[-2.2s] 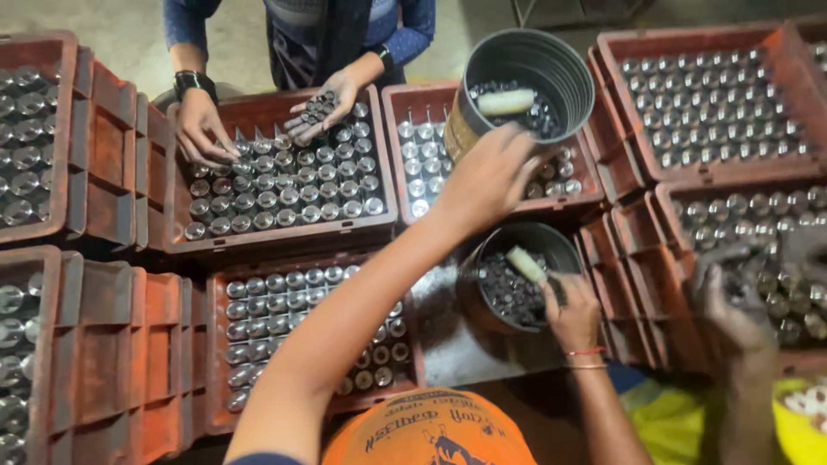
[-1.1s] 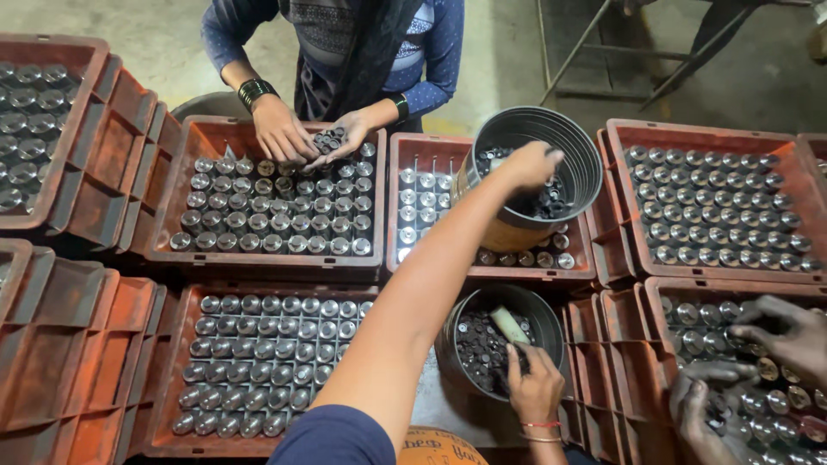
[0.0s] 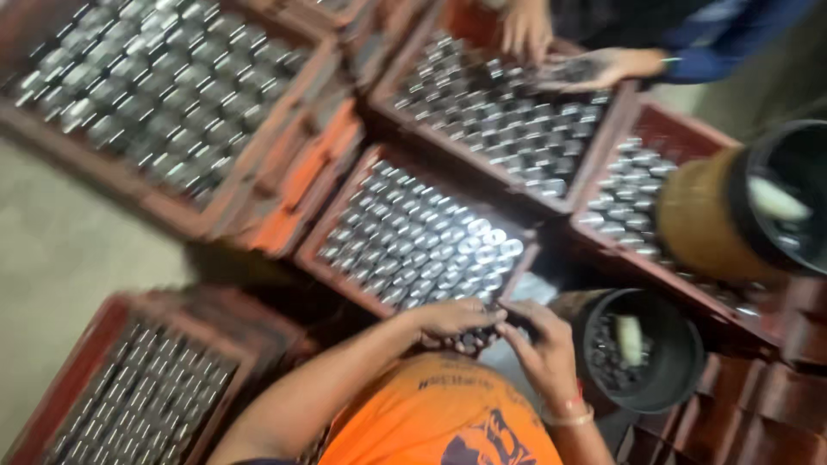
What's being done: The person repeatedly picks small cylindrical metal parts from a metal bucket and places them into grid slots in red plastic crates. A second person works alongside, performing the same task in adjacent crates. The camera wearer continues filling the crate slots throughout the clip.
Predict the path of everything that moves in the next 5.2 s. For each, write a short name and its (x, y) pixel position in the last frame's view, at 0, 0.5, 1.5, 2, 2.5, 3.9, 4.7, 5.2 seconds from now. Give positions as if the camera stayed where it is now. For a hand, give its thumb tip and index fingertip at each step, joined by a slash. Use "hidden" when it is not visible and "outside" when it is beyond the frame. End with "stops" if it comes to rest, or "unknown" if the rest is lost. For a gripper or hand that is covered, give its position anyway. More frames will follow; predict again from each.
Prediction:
handful of small dark metal parts: (473, 335) (372, 327) (342, 304) (362, 322) (375, 336) (367, 323) (381, 332) (381, 324)
left hand: (503, 314)/(498, 341) (385, 327)/(385, 326) (346, 284)/(364, 285) (364, 329)/(370, 330) (385, 323)/(385, 340) (373, 289)/(381, 311) (391, 338)/(392, 339) (388, 312)/(392, 319)
right hand: (505, 329)/(508, 304) (400, 262)/(402, 255) (350, 286)/(343, 280) (369, 254)/(366, 246) (355, 276)/(360, 260) (373, 270)/(371, 261) (397, 269)/(393, 265) (380, 323)/(386, 312)

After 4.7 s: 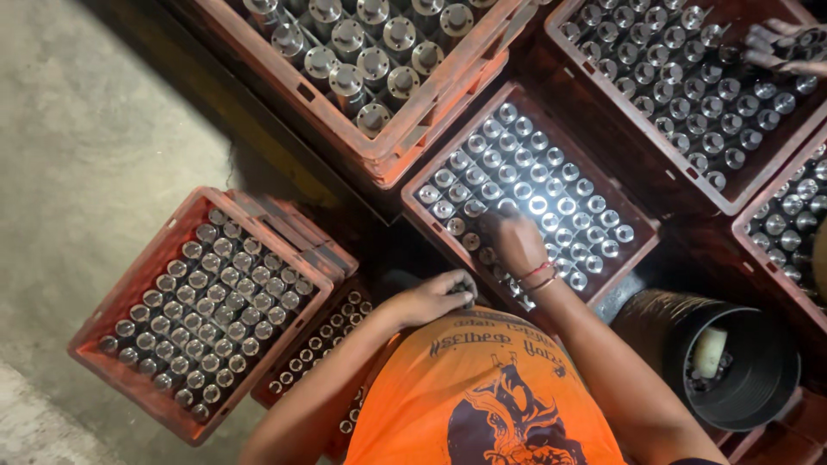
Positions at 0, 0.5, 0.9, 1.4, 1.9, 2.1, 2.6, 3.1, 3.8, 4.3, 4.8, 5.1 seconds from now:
handful of small dark metal parts: (460, 289) (459, 280) (461, 298) (456, 298) (463, 297) (455, 299) (444, 288) (442, 289) (437, 276) (424, 271) (415, 270) (410, 258)
left hand: (471, 298)/(471, 298) (469, 270)/(471, 277) (464, 281)/(473, 292) (462, 279)/(461, 301) (473, 292)/(471, 310) (465, 279)/(466, 307) (450, 272)/(456, 290) (450, 271)/(462, 285) (443, 270)/(440, 255) (426, 251)/(436, 255) (424, 258)/(432, 259) (419, 243)/(419, 245)
right hand: (491, 228)/(485, 223) (476, 284)/(482, 274) (534, 250)/(531, 240) (475, 264)/(475, 252) (474, 297)/(465, 281) (477, 258)/(473, 248) (463, 253)/(458, 238) (461, 235)/(461, 232) (449, 260)/(442, 245) (457, 231)/(454, 225) (421, 214)/(431, 207) (429, 216)/(430, 206)

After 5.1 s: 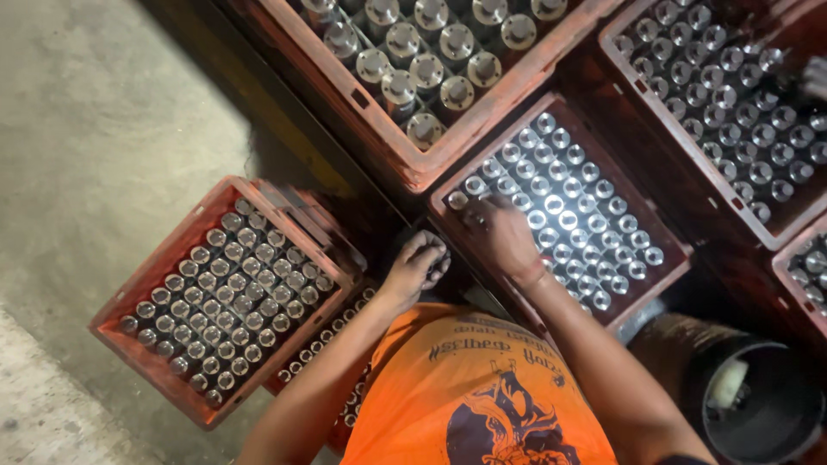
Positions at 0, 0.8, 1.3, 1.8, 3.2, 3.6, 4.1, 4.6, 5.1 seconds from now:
handful of small dark metal parts: (433, 264) (425, 273) (446, 278) (475, 316) (487, 323) (492, 331) (489, 334) (503, 316) (665, 415)
left hand: (443, 249)/(442, 251) (430, 256)/(435, 263) (454, 258)/(455, 264) (486, 296)/(493, 310) (491, 321)/(495, 322) (510, 313)/(522, 292) (505, 322)/(507, 330) (521, 300)/(518, 309) (694, 457)/(699, 417)
right hand: (458, 225)/(459, 214) (442, 213)/(448, 207) (471, 256)/(473, 244) (539, 293)/(540, 280) (521, 312)/(532, 301) (530, 328)/(534, 315) (553, 331)/(559, 324) (523, 315)/(540, 315) (696, 394)/(668, 356)

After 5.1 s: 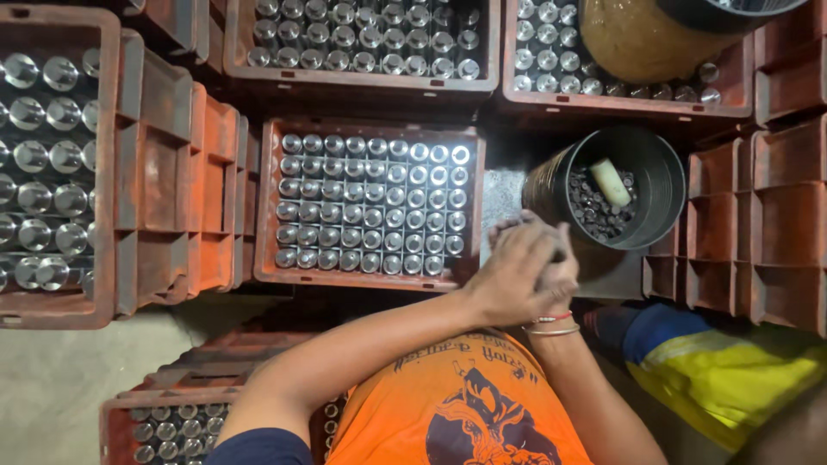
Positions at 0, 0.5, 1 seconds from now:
left hand: (574, 283)/(559, 247) (428, 266)/(411, 232) (12, 306)/outside
right hand: (565, 223)/(523, 216) outside (603, 153)/(614, 147)

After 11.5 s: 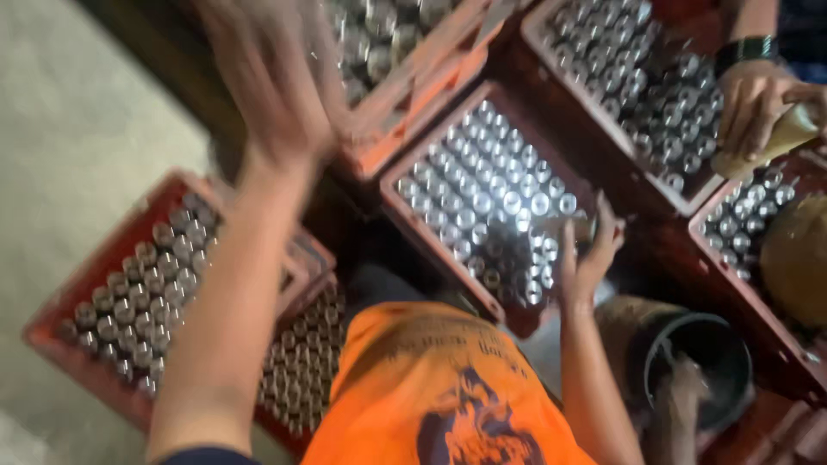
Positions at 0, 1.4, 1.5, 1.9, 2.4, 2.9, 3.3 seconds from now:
pale plastic cylinder tool: (569, 229) (551, 268) (549, 267) (552, 267) (555, 267) stops
right hand: (571, 224)/(605, 197) (552, 269)/(583, 258) (549, 269)/(578, 258) (540, 266)/(563, 263) (524, 271)/(538, 267) (561, 263)/(592, 251) (564, 261)/(595, 248)

